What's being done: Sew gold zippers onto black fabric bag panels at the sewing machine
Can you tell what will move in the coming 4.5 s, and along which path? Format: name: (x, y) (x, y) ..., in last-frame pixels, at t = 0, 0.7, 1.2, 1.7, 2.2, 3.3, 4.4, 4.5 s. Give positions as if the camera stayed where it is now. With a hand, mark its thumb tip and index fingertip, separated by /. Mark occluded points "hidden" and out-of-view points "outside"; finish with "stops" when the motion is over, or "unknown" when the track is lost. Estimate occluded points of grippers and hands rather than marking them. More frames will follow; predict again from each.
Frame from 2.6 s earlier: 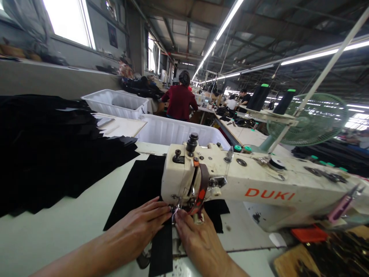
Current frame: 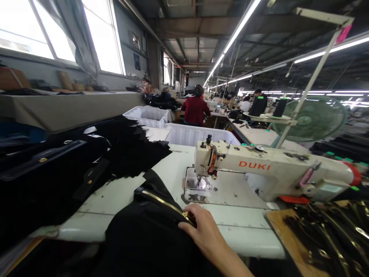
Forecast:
black fabric bag panel with gold zipper: (151, 231) (173, 274) outside (181, 270) (184, 274) (180, 259) (191, 261) (192, 258)
right hand: (183, 225)/(184, 214) (180, 258)/(182, 245) (196, 243)/(193, 243) (194, 245)/(198, 232) (194, 244)/(195, 240) (196, 234)/(197, 237) (201, 237)/(206, 241) (201, 235)/(208, 240)

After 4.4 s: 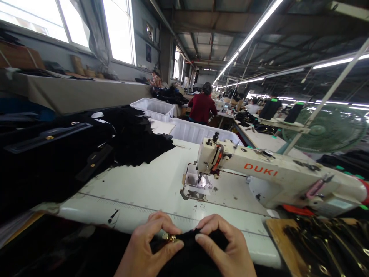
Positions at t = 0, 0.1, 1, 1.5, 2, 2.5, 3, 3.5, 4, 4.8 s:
black fabric bag panel with gold zipper: (187, 258) (189, 255) (195, 224) outside outside outside outside outside outside outside
left hand: (180, 239)/(177, 238) (180, 238)/(178, 238) (200, 242)/(205, 216) (197, 249)/(197, 240) (191, 256)/(188, 253) (191, 259)/(185, 253) (186, 253)/(180, 252) (184, 252)/(181, 259) (187, 255)/(183, 262) (181, 244)/(179, 241)
right hand: (199, 235)/(204, 240) (200, 233)/(206, 239) (202, 224)/(203, 211) (213, 270)/(219, 254) (213, 271)/(214, 267) (205, 269)/(209, 270) (208, 269)/(210, 272) (208, 262)/(208, 266) (200, 273)/(205, 273) (199, 265)/(203, 266)

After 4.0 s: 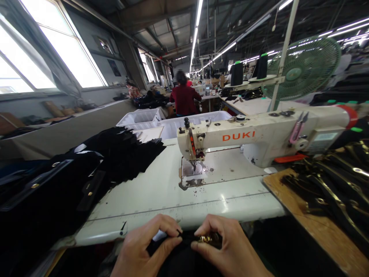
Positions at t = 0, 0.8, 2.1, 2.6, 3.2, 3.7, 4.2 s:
black fabric bag panel with gold zipper: (186, 260) (182, 253) (195, 263) (199, 259) (185, 255) (186, 262) (181, 256)
left hand: (178, 236)/(175, 242) (172, 229)/(167, 227) (164, 214)/(163, 208) unknown
right hand: (197, 246)/(201, 244) (196, 239)/(199, 239) (224, 262)/(231, 246) outside/(237, 242) (199, 265)/(226, 263) outside/(229, 259) (195, 258)/(229, 258)

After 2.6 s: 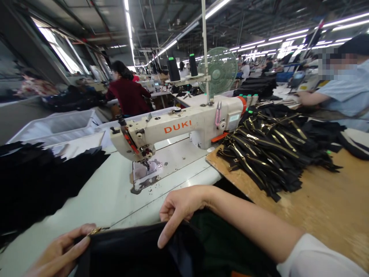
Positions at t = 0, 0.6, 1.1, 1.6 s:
black fabric bag panel with gold zipper: (138, 252) (128, 259) (129, 265) (124, 263)
right hand: (167, 252)/(178, 216) (129, 258)/(165, 238) outside/(166, 233) (129, 254)/(166, 233)

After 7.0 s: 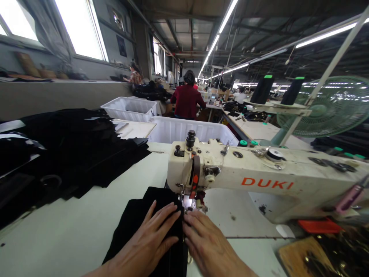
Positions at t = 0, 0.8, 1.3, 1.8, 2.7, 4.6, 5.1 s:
black fabric bag panel: (147, 240) (147, 236) (149, 232) (148, 225) (132, 269) (147, 235) (120, 274)
gold zipper on black tape: (185, 250) (185, 242) (185, 238) (186, 231) outside (186, 235) (167, 275)
left hand: (174, 235)/(182, 212) (175, 240)/(186, 213) (175, 229)/(185, 206) (175, 230)/(186, 206) outside/(160, 262) (187, 239)/(180, 203) (168, 264)/(167, 223)
right hand: (188, 237)/(180, 226) (189, 225)/(182, 209) (189, 217)/(183, 202) (192, 218)/(183, 205) outside unknown

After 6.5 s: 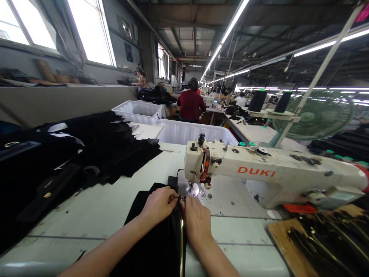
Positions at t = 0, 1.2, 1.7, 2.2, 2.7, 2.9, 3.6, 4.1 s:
black fabric bag panel: (151, 239) (151, 242) (152, 244) (152, 245) (151, 244) (152, 243) (134, 182) hidden
gold zipper on black tape: (182, 240) (182, 239) (181, 237) (181, 237) (182, 238) (182, 237) (181, 240) (175, 221)
left hand: (174, 200)/(178, 201) (176, 198)/(177, 204) (173, 194)/(175, 198) (173, 196)/(175, 199) (172, 194)/(174, 197) (172, 194)/(175, 198) (141, 148)/(143, 145) (180, 239)/(189, 218)
right hand: (183, 202)/(185, 204) (186, 203)/(182, 203) (181, 199)/(184, 201) (183, 198)/(184, 201) (183, 198)/(182, 201) (183, 198)/(182, 201) (183, 197)/(183, 199) (316, 191)/(325, 185)

